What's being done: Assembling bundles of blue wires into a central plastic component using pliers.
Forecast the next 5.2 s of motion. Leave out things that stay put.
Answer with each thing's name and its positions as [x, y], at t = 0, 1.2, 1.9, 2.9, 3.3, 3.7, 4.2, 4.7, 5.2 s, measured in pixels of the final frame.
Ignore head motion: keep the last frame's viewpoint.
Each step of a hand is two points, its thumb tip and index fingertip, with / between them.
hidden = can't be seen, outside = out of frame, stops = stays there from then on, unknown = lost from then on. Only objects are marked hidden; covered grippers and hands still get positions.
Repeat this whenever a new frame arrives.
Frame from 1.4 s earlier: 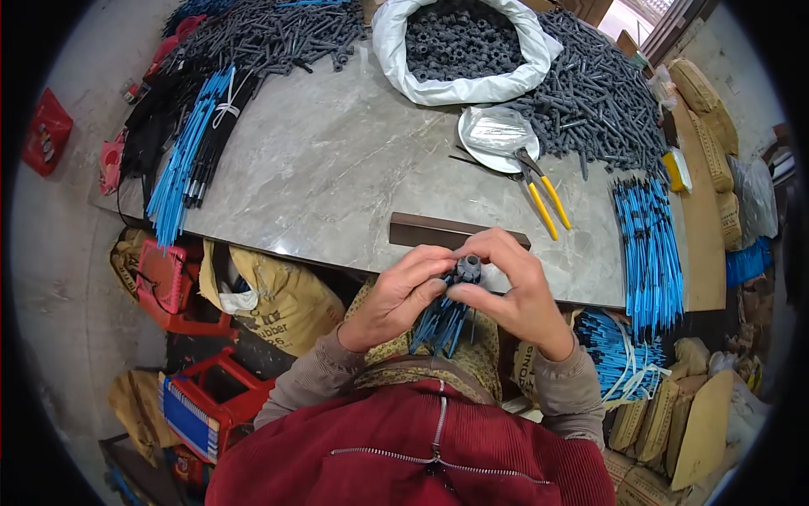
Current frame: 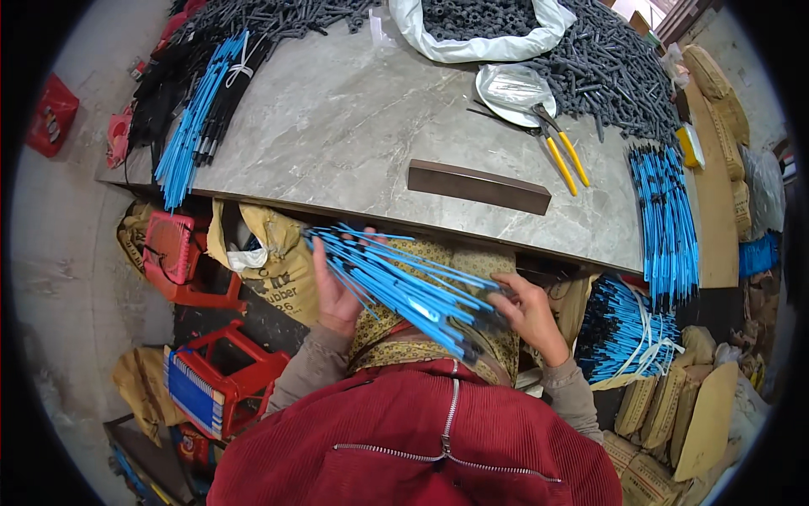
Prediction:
bundle of blue wire ribs with black tips on a plastic hub: [394, 286] [455, 310] [454, 348] [457, 352] [457, 354] [460, 354] [460, 359] [462, 365] [466, 363]
left hand: [314, 241]/[346, 233] [446, 331]/[460, 251] [436, 347]/[479, 292] [455, 327]/[469, 311] [448, 333]/[474, 312] [450, 311]/[489, 272] [480, 307]/[513, 266] [494, 309]/[507, 294] [482, 330]/[491, 326]
right hand: [490, 302]/[493, 280] [453, 346]/[471, 293] [469, 346]/[465, 341] [461, 349]/[464, 345] [464, 352]/[462, 346] [469, 350]/[468, 346] [469, 356]/[468, 353] [474, 365]/[472, 361] [471, 365]/[470, 362]

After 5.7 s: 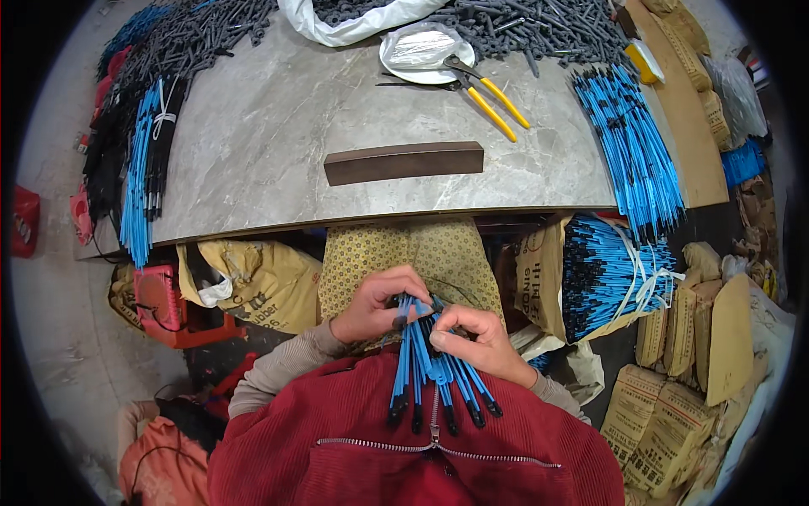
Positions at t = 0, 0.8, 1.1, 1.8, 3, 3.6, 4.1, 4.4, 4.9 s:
left hand: [423, 316]/[426, 305] [419, 318]/[416, 304] [417, 318]/[415, 305] [411, 308]/[420, 302] [412, 307]/[420, 301] [412, 309]/[418, 302] [411, 311]/[420, 302] [406, 310]/[426, 296] [408, 318]/[427, 301]
right hand: [436, 338]/[439, 340] [427, 331]/[431, 336] [426, 330]/[430, 336] [426, 325]/[430, 333] unknown

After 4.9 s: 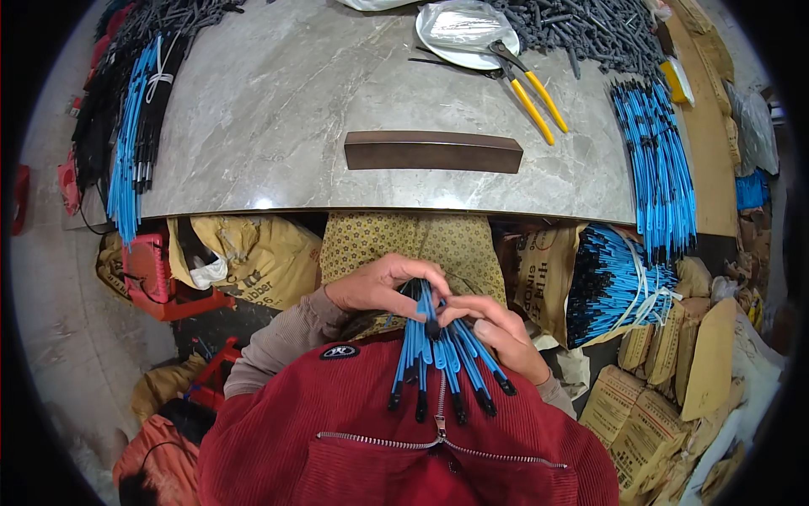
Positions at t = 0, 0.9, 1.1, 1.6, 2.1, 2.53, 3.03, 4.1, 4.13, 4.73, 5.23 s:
bundle of blue wire ribs with black tips on a plastic hub: [439, 343] [482, 293] [495, 290] [505, 290] [518, 294] [499, 312] [476, 317] [558, 305] [558, 304] [543, 317] [537, 311]
left hand: [424, 319]/[444, 302] [462, 268]/[463, 260] [468, 276]/[479, 254] [462, 269]/[483, 252] [472, 275]/[477, 264] [464, 265]/[464, 253] [456, 267]/[451, 261] [493, 234]/[493, 232] [492, 237]/[492, 236] [507, 271]/[493, 273] [500, 276]/[488, 281]
right hand: [468, 332]/[450, 312] [465, 294]/[473, 271] [480, 295]/[485, 273] [518, 301]/[513, 278] [512, 308]/[518, 289] [495, 314]/[506, 299] [468, 327]/[478, 312] [612, 313]/[600, 290] [612, 315]/[599, 293] [559, 307]/[553, 299] [554, 303]/[547, 285]

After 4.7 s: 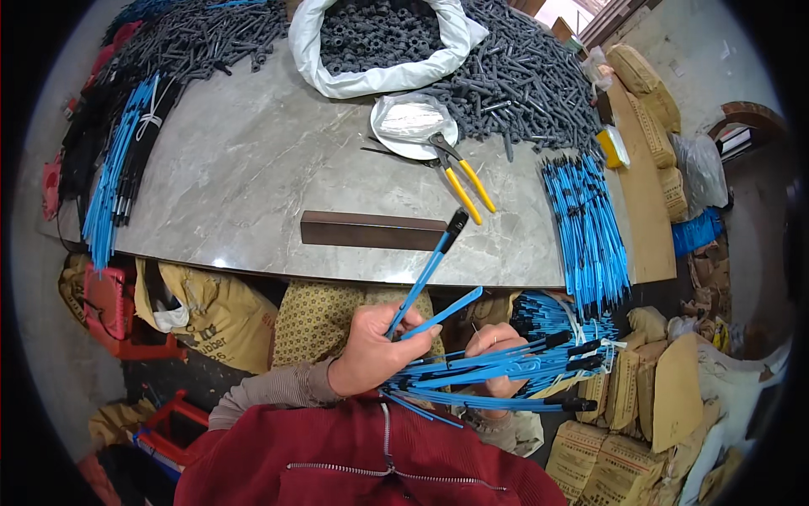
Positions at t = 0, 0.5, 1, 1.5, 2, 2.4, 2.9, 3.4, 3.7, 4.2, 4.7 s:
bundle of blue wire ribs with black tips on a plastic hub: [468, 371] [461, 366] [451, 364] [449, 360] [429, 356] [376, 397] [374, 405] [378, 389] [379, 370] [381, 369] [391, 347]
left hand: [433, 334]/[421, 336] [428, 338]/[417, 343] [427, 332]/[416, 337] [425, 331]/[413, 335] [415, 332]/[414, 332] [360, 386]/[372, 374] [354, 406]/[376, 389] [348, 405]/[379, 367] [358, 387]/[378, 343] [364, 381]/[376, 341] [368, 368]/[390, 319]
right hand: [479, 360]/[476, 355] [474, 357]/[468, 343] [459, 353]/[465, 344] [452, 358]/[461, 344] [418, 354]/[434, 331] [373, 404]/[380, 360] [392, 405]/[382, 387] [388, 368]/[393, 372] [387, 344]/[392, 351] [389, 343]/[392, 350] [400, 326]/[401, 332]

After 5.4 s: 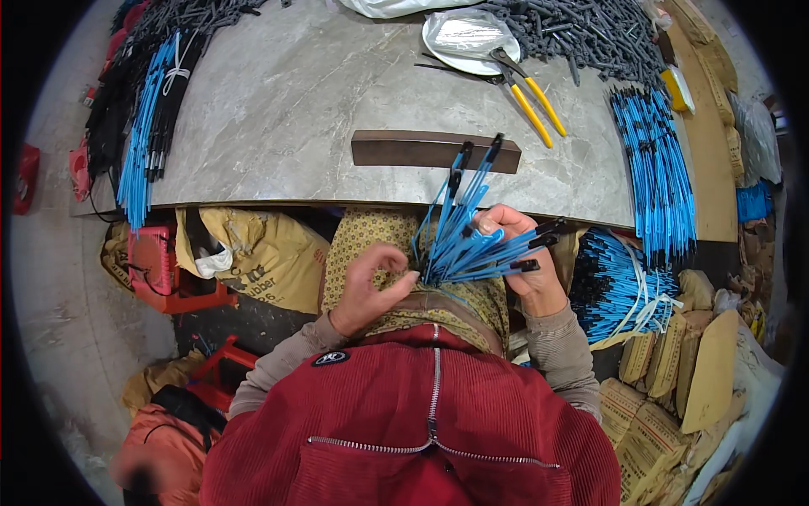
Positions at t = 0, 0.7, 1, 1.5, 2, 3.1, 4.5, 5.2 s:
bundle of blue wire ribs with black tips on a plastic hub: [465, 247] [463, 236] [463, 238] [460, 239] [454, 233] [455, 306] [429, 321] [424, 321]
left hand: [409, 282]/[404, 254] [389, 278]/[388, 269] [387, 263]/[384, 235] [432, 303]/[422, 302] [424, 291]/[408, 293] [439, 304]/[451, 264] [419, 327]/[429, 309] [417, 322]/[426, 306]
right hand: [487, 227]/[485, 231] [490, 223]/[490, 230] [493, 225]/[492, 233] [486, 223]/[484, 228] [486, 220]/[481, 229] [471, 288]/[470, 293] [454, 325]/[440, 292] [446, 317]/[438, 305]

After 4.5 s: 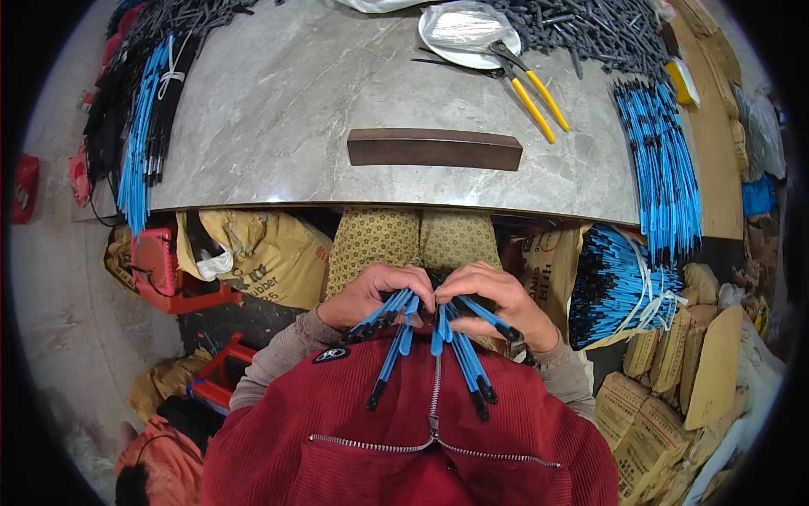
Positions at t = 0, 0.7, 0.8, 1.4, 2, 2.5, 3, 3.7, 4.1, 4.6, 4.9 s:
bundle of blue wire ribs with black tips on a plastic hub: [430, 321] [425, 322] [426, 320] [429, 323] [432, 319] [434, 321] [447, 314] [444, 315] [439, 304] [439, 296] [436, 298]
left hand: [420, 327]/[429, 309] [418, 323]/[427, 306] [420, 322]/[427, 305] [421, 326]/[427, 304] [422, 322]/[429, 302] [423, 322]/[430, 307] [444, 308]/[445, 294] [434, 310]/[436, 298] [430, 304]/[434, 291] [436, 295]/[440, 287] [433, 299]/[435, 292]
right hand: [455, 325]/[440, 292] [447, 317]/[439, 305] [448, 316]/[439, 304] [448, 317]/[438, 307] [451, 318]/[440, 304] [450, 323]/[444, 308] [458, 305]/[466, 290] [499, 287]/[471, 277] [446, 284]/[448, 283] [469, 230]/[467, 232] [537, 50]/[543, 47]

